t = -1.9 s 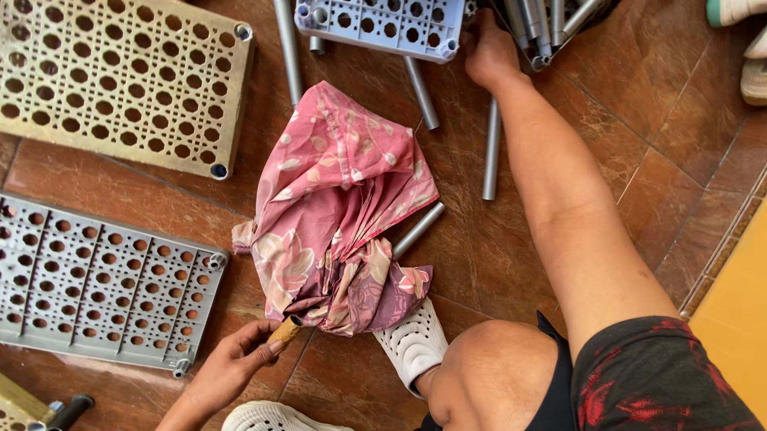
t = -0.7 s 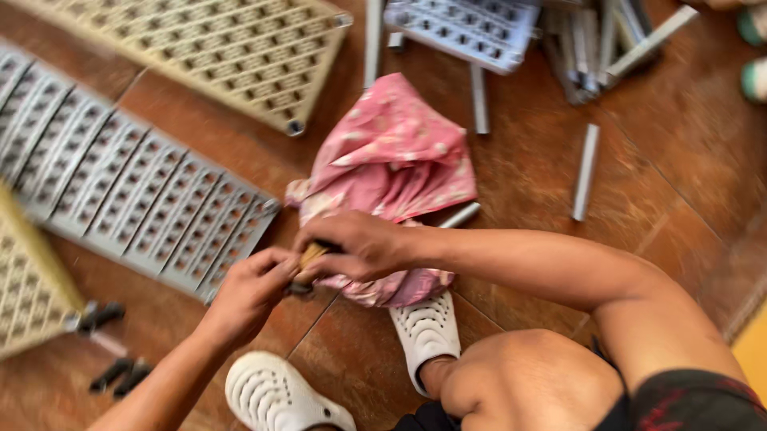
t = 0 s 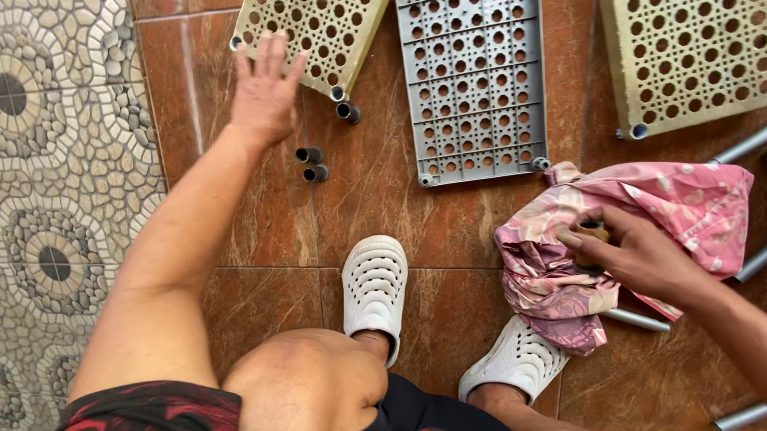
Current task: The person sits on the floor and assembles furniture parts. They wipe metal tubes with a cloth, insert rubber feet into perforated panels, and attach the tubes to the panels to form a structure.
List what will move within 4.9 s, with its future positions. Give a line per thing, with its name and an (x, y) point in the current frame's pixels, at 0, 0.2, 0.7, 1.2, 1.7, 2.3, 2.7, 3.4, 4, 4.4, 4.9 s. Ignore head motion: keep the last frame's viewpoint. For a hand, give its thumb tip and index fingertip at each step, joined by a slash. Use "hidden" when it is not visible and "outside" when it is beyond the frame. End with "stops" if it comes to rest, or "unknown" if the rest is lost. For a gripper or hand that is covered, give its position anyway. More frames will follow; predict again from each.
tape-wrapped tubular foot: (588, 239) (513, 176) (418, 116) (414, 73) (412, 58) (415, 58) (440, 72) (387, 100) (358, 103) (383, 79) outside
gold perforated panel: (309, 36) (304, 38) (308, 19) (343, 4) (358, 12) (364, 13) (380, 11) (353, 26) (331, 33) (352, 24) (338, 48)
black tubular foot: (348, 113) (348, 113) (348, 113) (348, 113) (348, 113) hidden hidden (366, 147) (411, 140) (435, 126) (394, 100)
left hand: (282, 96)/(304, 47) (306, 90)/(336, 49) (321, 52)/outside (365, 42)/outside (373, 54)/outside (378, 46)/outside (400, 52)/outside (361, 79)/(383, 44) (329, 92)/(340, 56) (359, 77)/(348, 21) (351, 1)/outside
right hand: (565, 234)/(569, 230) (476, 182)/(483, 167) (409, 115)/(402, 102) (431, 51)/(414, 58) (423, 30)/(418, 48) (480, 29)/(430, 25) (509, 19)/outside (360, 151)/(370, 140) (401, 150)/(411, 141) (423, 133)/(431, 123) (405, 95)/(396, 98)

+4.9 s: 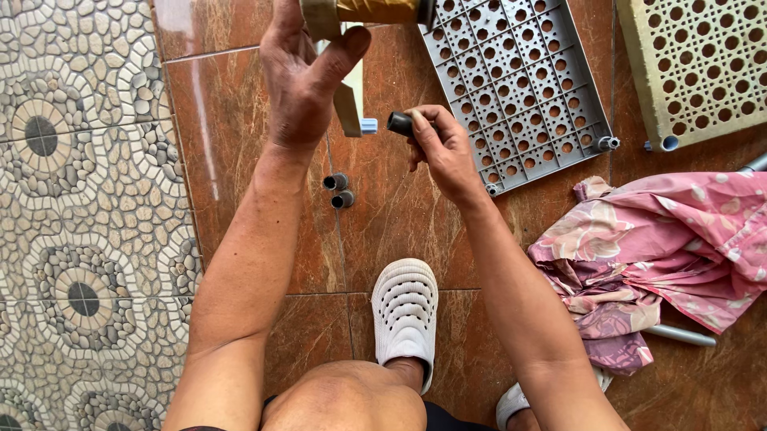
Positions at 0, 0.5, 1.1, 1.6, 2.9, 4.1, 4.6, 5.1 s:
tape-wrapped tubular foot: (386, 10) (423, 15) (432, 10) hidden (398, 185) stops
gold perforated panel: (342, 72) (351, 75) (351, 65) (311, 52) (348, 92) (311, 135) (308, 114) (283, 106)
black tubular foot: (403, 123) (394, 136) (385, 134) (372, 126) hidden (222, 188) (220, 191) hidden
black tubular foot: (336, 182) (336, 182) (336, 182) (336, 182) (444, 180) (431, 188) (432, 192) (481, 108)
black tubular foot: (343, 200) (343, 200) (343, 200) (343, 200) (455, 190) hidden hidden (465, 151)
left hand: (362, 42)/outside (367, 35)/outside (394, 99)/(336, 25) (356, 105)/(354, 107) (264, 184)/(272, 153) (393, 185)/(387, 143) (373, 113)/(374, 61) (315, 127)/(327, 81)
right hand: (415, 121)/(406, 123) (390, 138)/(388, 128) (397, 125)/(388, 124) (582, 67)/(591, 26) (437, 191)/(438, 172) (434, 195)/(444, 182) (421, 202)/(433, 195) (454, 127)/(463, 119)

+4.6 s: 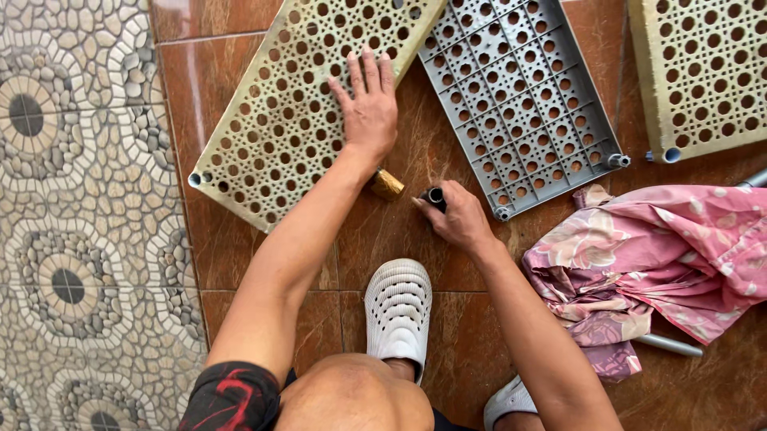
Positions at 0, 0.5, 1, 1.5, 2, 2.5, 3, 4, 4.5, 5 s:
gold perforated panel: (309, 105) (285, 99) (340, 122) (324, 174) (285, 169) (296, 170) (296, 174) (295, 185) (310, 212) (279, 193)
black tubular foot: (435, 196) (489, 114) (499, 46) (517, 147) (489, 168) (502, 154) (503, 150) (488, 168) (483, 180) (494, 148)
black tubular foot: hidden (469, 155) (482, 92) (485, 183) (468, 206) (492, 197) (487, 195) (522, 136) (508, 140) (491, 174)
left hand: (376, 107)/(379, 53) (317, 122)/(332, 75) (351, 177)/(372, 156) (343, 210)/(367, 167) (411, 136)/(449, 90) (421, 146)/(469, 98) (423, 149)/(472, 104) (432, 149)/(476, 105) (435, 158)/(472, 117) (419, 133)/(449, 92)
right hand: (420, 202)/(433, 195) (458, 128)/(468, 120) (474, 70)/(483, 62) (469, 145)/(471, 131) (451, 174)/(459, 159) (461, 165)/(462, 166) (462, 155)/(464, 156) (539, 137)/(513, 135) (519, 126)/(500, 130) (480, 167)/(488, 154)

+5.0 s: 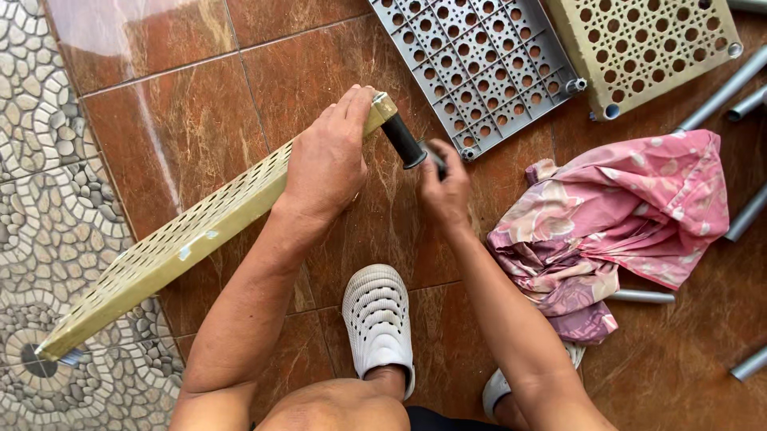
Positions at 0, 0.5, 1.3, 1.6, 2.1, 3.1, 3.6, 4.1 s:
gold perforated panel: (216, 225) (235, 209) (267, 174) (265, 176) (253, 195) (248, 206) stops
black tubular foot: hidden (184, 266) hidden hidden hidden (117, 136) (116, 141) (124, 138)
black tubular foot: (403, 140) (445, 141) (434, 237) (428, 221) (410, 241) (412, 247) stops
black tubular foot: (436, 162) (520, 87) (444, 66) (439, 67) (420, 112) (412, 151) (408, 159) (409, 166)
left hand: (350, 137)/(367, 91) (388, 124)/(406, 86) (393, 238)/(419, 213) (393, 232)/(420, 206) (424, 189)/(390, 129) (420, 227)/(397, 175) (419, 227)/(391, 177) (418, 231)/(393, 147)
right hand: (430, 155)/(435, 141) (533, 103)/(509, 97) (457, 72)/(443, 67) (454, 72)/(439, 67) (436, 110)/(419, 105) (422, 155)/(412, 130) (418, 159)/(409, 144) (435, 165)/(402, 151)

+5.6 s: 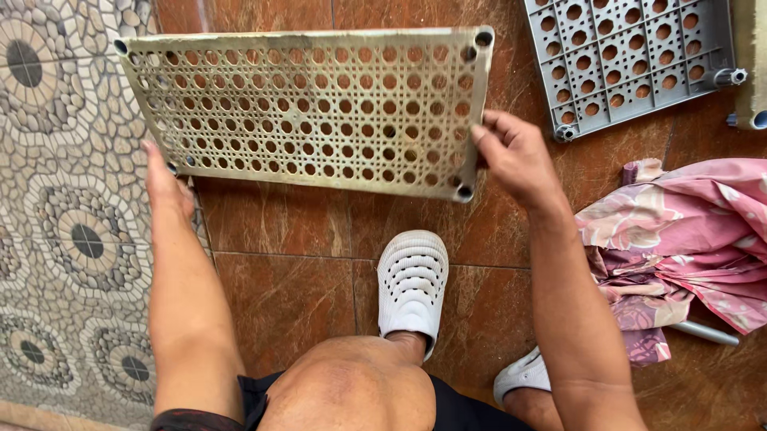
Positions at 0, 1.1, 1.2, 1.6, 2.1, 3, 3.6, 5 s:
tape-wrapped tubular foot: hidden (454, 146) (457, 143) (399, 162) (380, 165) (371, 173) (376, 166) (407, 158)
gold perforated panel: (312, 114) (418, 65) (427, 62) (455, 56) (443, 60) (437, 63) (438, 63) (405, 65)
black tubular foot: (162, 57) (244, 43) (254, 41) (309, 43) (306, 45) (295, 48) (300, 47) (293, 44)
left hand: (150, 136)/(150, 146) (262, 132)/(276, 138) (283, 129)/(297, 133) (343, 132)/(352, 130) (344, 136)/(352, 142) (353, 147)/(358, 153) (351, 144)/(356, 163) (422, 175)/(406, 138)
right hand: (476, 133)/(466, 125) (444, 156)/(457, 139) (447, 153)/(463, 138) (402, 172)/(401, 156) (385, 171)/(379, 160) (373, 175)/(362, 151) (382, 169)/(367, 152) (402, 173)/(415, 157)

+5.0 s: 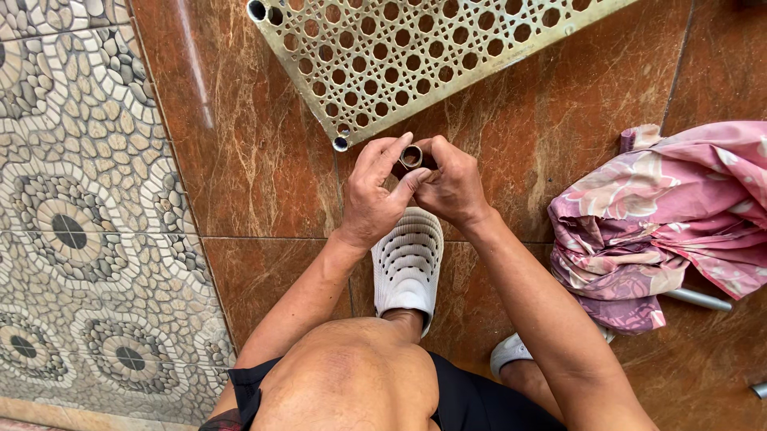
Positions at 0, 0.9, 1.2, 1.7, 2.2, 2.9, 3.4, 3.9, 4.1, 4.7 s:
tape-wrapped tubular foot: (411, 158) (409, 141) (419, 153) (414, 142) (408, 141) (407, 140) (418, 133) (411, 146) (417, 143) (416, 150)
left hand: (427, 175)/(409, 135) (415, 158)/(406, 135) (400, 148)/(409, 144) (401, 144)/(403, 136) (389, 120)/(394, 126) (394, 107)/(399, 121) (396, 115)/(401, 118) (409, 127)/(411, 128) (414, 132)/(416, 123) (415, 148)/(416, 146)
right hand: (402, 169)/(417, 153) (398, 160)/(420, 139) (397, 176)/(416, 143) (397, 158)/(412, 142) (392, 159)/(406, 144) (393, 153)/(404, 139) (400, 152)/(407, 140) (401, 155)/(409, 149) (408, 156)/(418, 147) (409, 159)/(415, 146)

